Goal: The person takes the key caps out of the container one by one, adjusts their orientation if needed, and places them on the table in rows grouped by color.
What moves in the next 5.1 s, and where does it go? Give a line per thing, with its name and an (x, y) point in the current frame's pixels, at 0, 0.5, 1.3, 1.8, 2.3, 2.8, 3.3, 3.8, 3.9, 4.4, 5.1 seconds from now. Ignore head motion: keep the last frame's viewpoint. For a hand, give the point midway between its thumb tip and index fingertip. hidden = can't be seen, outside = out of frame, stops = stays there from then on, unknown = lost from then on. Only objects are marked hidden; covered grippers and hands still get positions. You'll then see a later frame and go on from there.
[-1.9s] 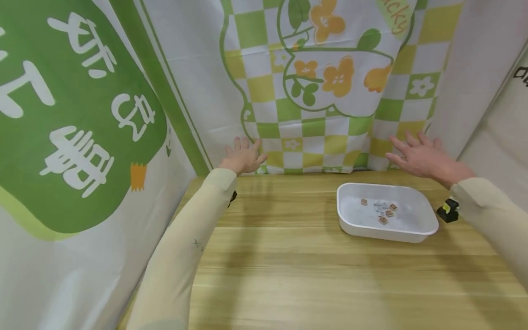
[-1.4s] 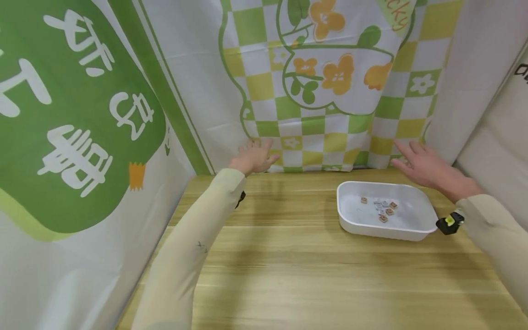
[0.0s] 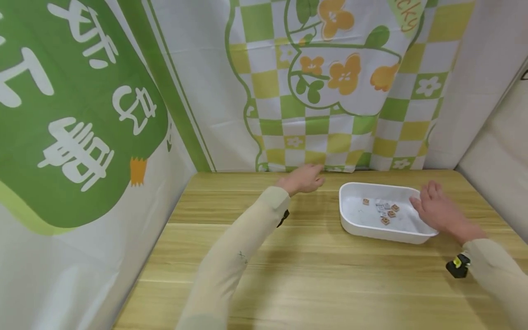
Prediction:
brown key cap: (365, 202) (365, 202) (365, 202) hidden hidden hidden hidden (369, 191) (368, 191) (357, 184) (331, 183)
left hand: (316, 173) (337, 182) (356, 194) (358, 197) (356, 203) (355, 204) (357, 200) (362, 190) (361, 190) (351, 184) (324, 184)

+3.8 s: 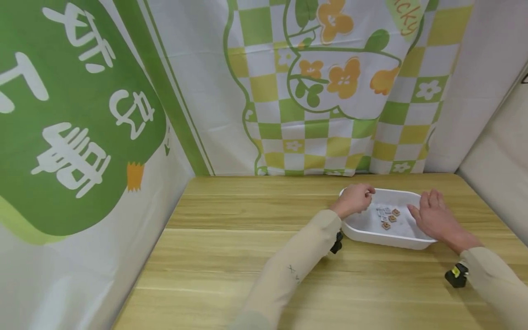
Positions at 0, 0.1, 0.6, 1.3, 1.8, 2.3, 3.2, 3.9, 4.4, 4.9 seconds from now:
brown key cap: (370, 195) (369, 195) (357, 188) (331, 188) (315, 195) (302, 201) (280, 211) (271, 214) stops
left hand: (362, 194) (361, 194) (351, 188) (323, 188) (308, 197) (296, 202) (274, 211) (265, 213) (264, 213) (269, 201)

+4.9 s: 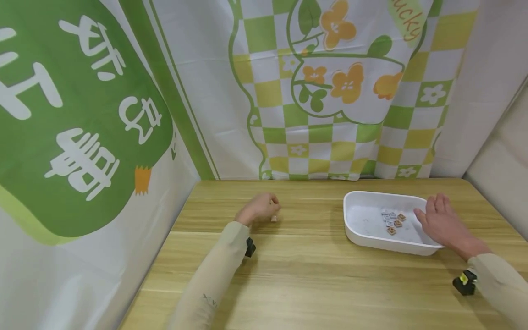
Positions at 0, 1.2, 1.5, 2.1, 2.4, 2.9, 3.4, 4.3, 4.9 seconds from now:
left hand: (273, 204) (315, 199) (326, 199) (353, 205) (364, 209) (377, 219) (384, 221) (384, 227) (384, 231)

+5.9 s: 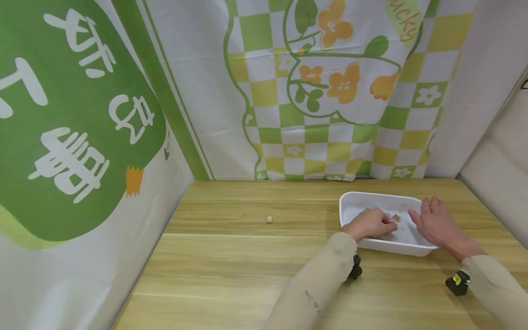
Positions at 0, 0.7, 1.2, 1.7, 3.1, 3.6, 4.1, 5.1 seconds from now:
brown key cap: hidden (385, 211) (376, 205) (360, 202) (303, 207) (291, 209) (285, 213) (280, 219)
left hand: (382, 229) (384, 216) (370, 208) (354, 204) (297, 206) (286, 208) (279, 212) (274, 218)

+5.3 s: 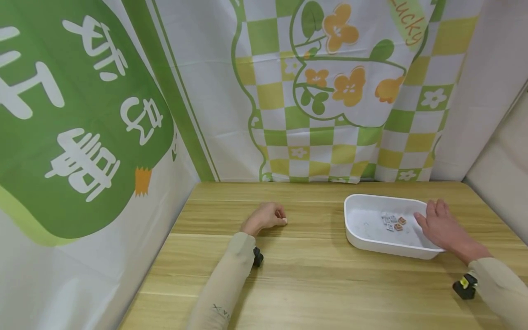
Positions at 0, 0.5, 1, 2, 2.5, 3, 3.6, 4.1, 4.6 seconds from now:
left hand: (278, 220) (280, 208) (290, 201) (332, 199) (357, 204) (376, 213) (391, 222) stops

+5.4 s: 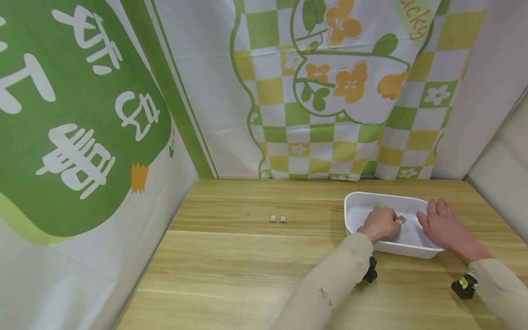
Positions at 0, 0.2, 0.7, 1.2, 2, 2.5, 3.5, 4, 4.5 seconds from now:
brown key cap: hidden hidden (391, 212) (382, 206) (362, 199) (346, 199) (310, 214) (298, 216) (293, 220)
left hand: (387, 224) (385, 222) (388, 212) (380, 207) (355, 198) (338, 199) (302, 213) (292, 215) (287, 218)

